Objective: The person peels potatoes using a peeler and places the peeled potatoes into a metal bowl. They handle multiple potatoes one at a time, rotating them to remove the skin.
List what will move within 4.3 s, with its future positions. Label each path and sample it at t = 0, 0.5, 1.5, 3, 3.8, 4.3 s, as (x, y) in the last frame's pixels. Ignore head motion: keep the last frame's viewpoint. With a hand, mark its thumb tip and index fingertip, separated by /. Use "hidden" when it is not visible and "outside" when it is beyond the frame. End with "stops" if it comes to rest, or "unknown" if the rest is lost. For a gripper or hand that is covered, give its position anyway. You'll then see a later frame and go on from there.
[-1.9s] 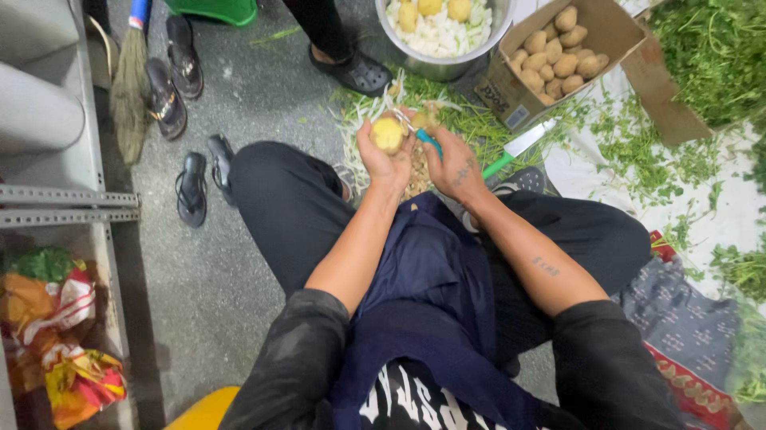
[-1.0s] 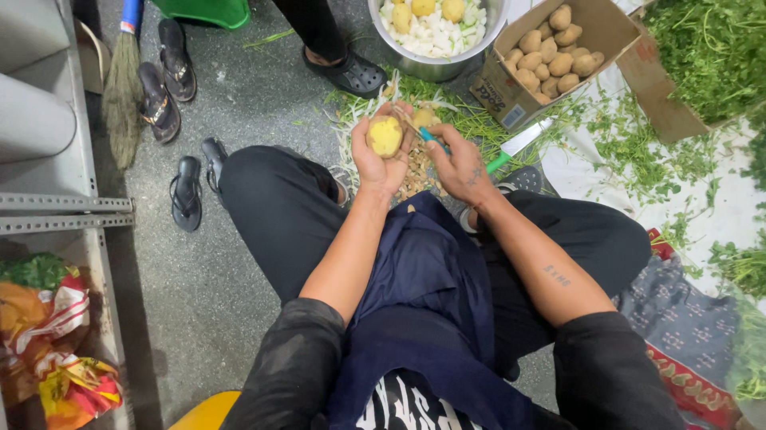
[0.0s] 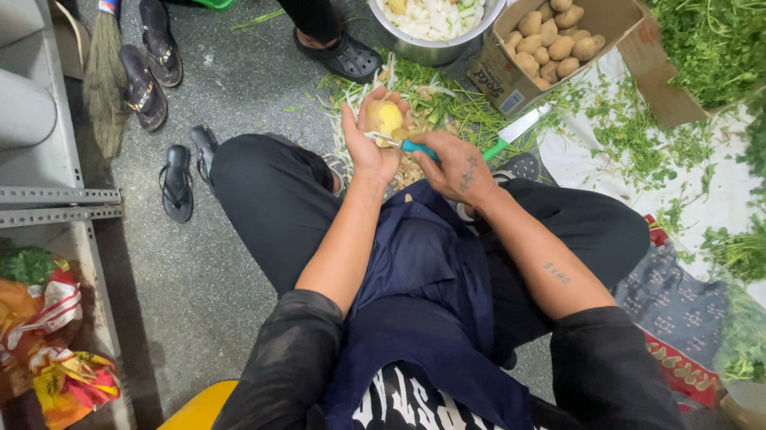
partly peeled potato: (385, 118) (385, 127) (401, 135) (385, 130) (369, 113) (370, 114)
teal-handled peeler: (406, 146) (407, 140) (420, 121) (421, 121) (436, 111) (403, 142)
left hand: (342, 104)/(382, 91) (344, 108)/(388, 99) (367, 113)/(399, 107) (366, 105)/(398, 90) (349, 106)/(378, 99) (344, 103)/(379, 97)
right hand: (417, 157)/(413, 141) (417, 152)/(415, 134) (424, 132)/(427, 120) (426, 132)/(427, 121) (444, 128)/(446, 114) (412, 156)/(413, 139)

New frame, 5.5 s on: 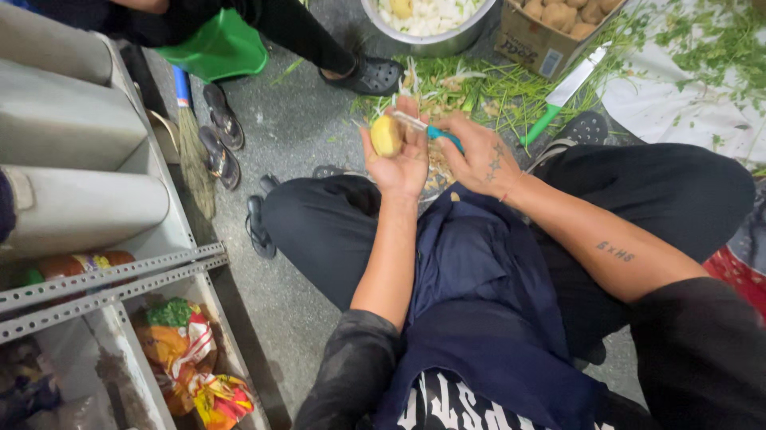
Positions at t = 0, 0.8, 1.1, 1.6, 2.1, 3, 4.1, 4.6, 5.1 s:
partly peeled potato: (385, 136) (402, 149) (400, 144) (401, 141) (398, 145) (400, 135) (417, 141) (396, 142) (397, 146)
teal-handled peeler: (432, 131) (430, 143) (436, 137) (435, 142) (438, 135) (437, 141) (446, 127) (422, 158) (449, 116)
left hand: (362, 132)/(389, 112) (378, 142)/(406, 121) (368, 131)/(395, 112) (377, 128)/(389, 121) (373, 134)/(393, 118) (371, 135)/(394, 123) (396, 139)/(408, 124) (371, 134)/(383, 126) (377, 135)/(387, 125)
right hand: (442, 145)/(437, 128) (439, 156)/(436, 134) (445, 148)/(442, 134) (444, 153)/(440, 139) (449, 146)/(446, 134) (447, 151)/(443, 139) (456, 141)/(454, 126) (433, 169)/(430, 154) (454, 124)/(457, 113)

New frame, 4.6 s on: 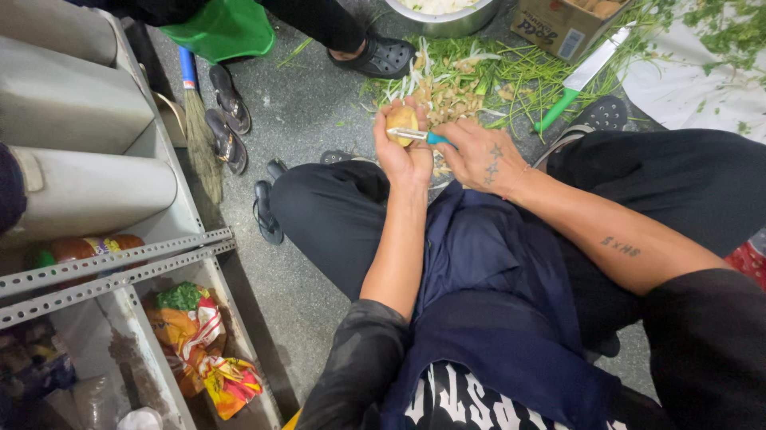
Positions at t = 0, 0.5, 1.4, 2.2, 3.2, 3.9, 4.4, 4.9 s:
partly peeled potato: (402, 124) (404, 129) (402, 131) (407, 125) (421, 133) (415, 133) (414, 131) (426, 134)
teal-handled peeler: (430, 139) (458, 94) (447, 116) (435, 148) (458, 106) (451, 115) (437, 144) (449, 117)
left hand: (377, 116)/(389, 108) (383, 117)/(394, 107) (381, 121)/(397, 96) (369, 127)/(397, 105) (384, 128)/(407, 106) (392, 118)/(405, 99) (369, 124)/(408, 103) (388, 126)/(411, 104)
right hand: (440, 150)/(437, 134) (463, 103)/(466, 91) (458, 126)/(455, 115) (449, 160)/(442, 142) (463, 114)/(465, 99) (457, 125)/(459, 114) (447, 156)/(445, 139) (455, 128)/(459, 117)

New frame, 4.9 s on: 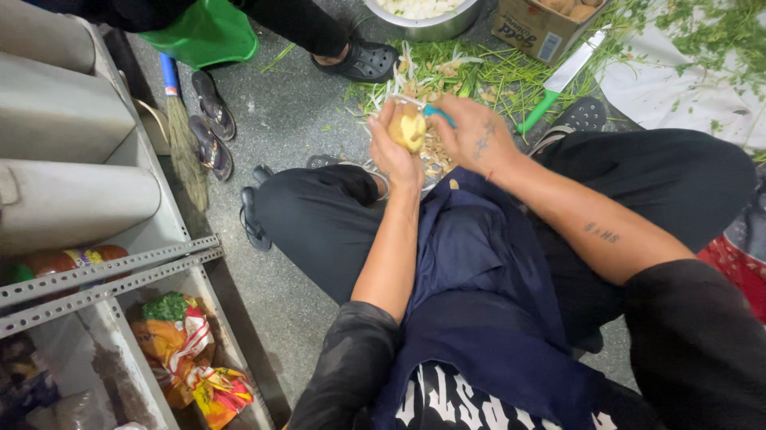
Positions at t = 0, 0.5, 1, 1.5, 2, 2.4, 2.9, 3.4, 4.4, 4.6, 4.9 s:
partly peeled potato: (407, 127) (399, 127) (396, 126) (388, 122) (392, 124) (387, 122) (405, 129) (390, 122) (400, 127) (382, 124) (384, 125)
teal-handled peeler: (427, 109) (429, 121) (447, 93) (420, 129) (415, 132) (421, 129) (431, 106) (425, 122) (429, 107) (430, 108) (420, 127)
left hand: (368, 119)/(391, 97) (369, 113)/(382, 91) (364, 116)/(389, 107) (368, 108)/(384, 101) (368, 107)/(381, 97) (366, 109)/(379, 99) (376, 110)/(389, 94) (364, 110)/(379, 94) (370, 110)/(391, 94) (358, 111)/(376, 93) (359, 113)/(379, 98)
right hand: (434, 120)/(437, 109) (437, 131)/(439, 120) (452, 101)/(455, 87) (430, 138)/(425, 121) (424, 141)/(421, 125) (431, 139)/(429, 126) (436, 115)/(438, 103) (434, 132)/(432, 120) (435, 116)/(433, 102) (440, 117)/(438, 103) (426, 137)/(426, 124)

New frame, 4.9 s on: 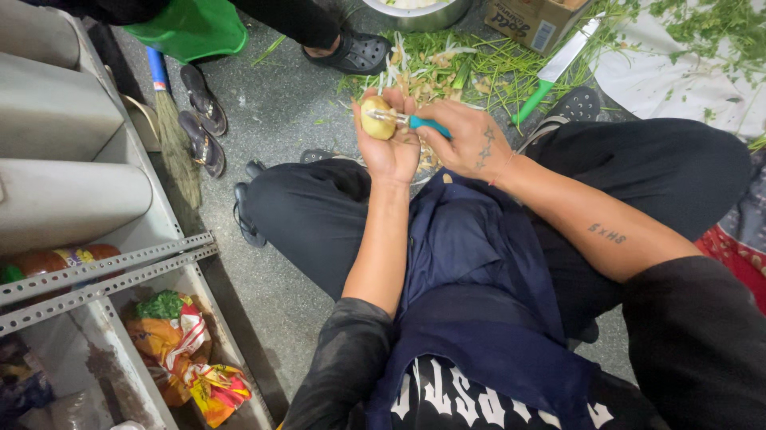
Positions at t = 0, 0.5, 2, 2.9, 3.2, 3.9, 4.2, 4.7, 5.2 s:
partly peeled potato: (377, 118) (377, 118) (404, 119) (397, 104) (393, 111) (389, 117) (386, 117) (397, 107) (401, 108)
teal-handled peeler: (414, 121) (418, 107) (427, 92) (440, 95) (430, 101) (428, 110) (425, 106) (432, 117) (431, 105)
left hand: (352, 106)/(372, 91) (352, 111)/(378, 93) (374, 102)/(400, 86) (396, 106)/(396, 69) (386, 116)/(397, 69) (379, 121)/(392, 71) (374, 125)/(390, 70) (418, 118)/(392, 71) (422, 121)/(401, 74)
right hand: (421, 131)/(421, 117) (425, 115)/(424, 104) (436, 101)/(438, 88) (450, 106)/(448, 92) (439, 109)/(438, 99) (433, 118)/(433, 108) (432, 116)/(431, 106) (439, 126)/(438, 109) (442, 114)/(440, 101)

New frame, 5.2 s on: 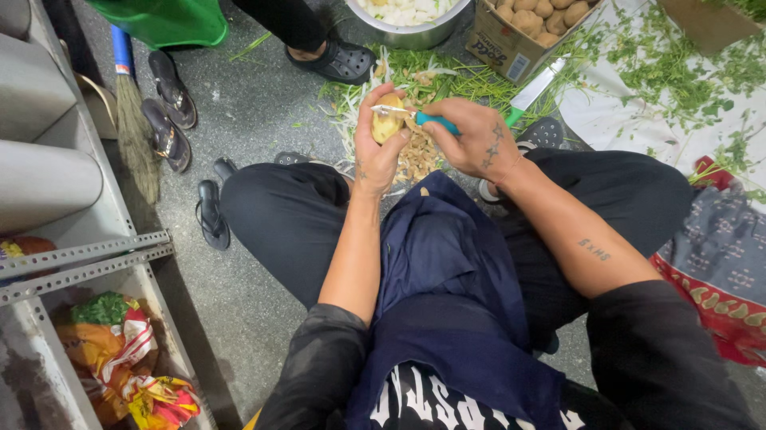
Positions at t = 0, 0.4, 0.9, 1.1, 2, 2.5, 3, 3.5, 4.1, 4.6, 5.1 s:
partly peeled potato: (388, 118) (390, 120) (395, 125) (391, 119) (397, 122) (396, 123) (403, 124) (384, 108) (390, 118) (388, 127) (392, 136)
teal-handled peeler: (419, 117) (439, 98) (433, 104) (426, 128) (439, 101) (429, 124) (435, 101) (440, 99) (425, 121) (430, 111) (422, 116)
left hand: (407, 133)/(389, 85) (408, 135)/(387, 81) (410, 143)/(392, 91) (409, 135)/(391, 84) (417, 141)/(395, 89) (410, 141)/(395, 90) (419, 143)/(384, 81) (391, 126)/(375, 84) (405, 132)/(388, 85) (364, 110)/(383, 93) (370, 111)/(395, 103)
right hand: (429, 127)/(428, 114) (446, 105)/(445, 96) (440, 110)/(440, 100) (436, 132)/(435, 120) (444, 108)/(447, 98) (436, 133)/(440, 120) (440, 107)/(444, 99) (447, 108)/(448, 98) (430, 130)/(433, 116) (440, 121)/(440, 110) (429, 124)/(431, 112)

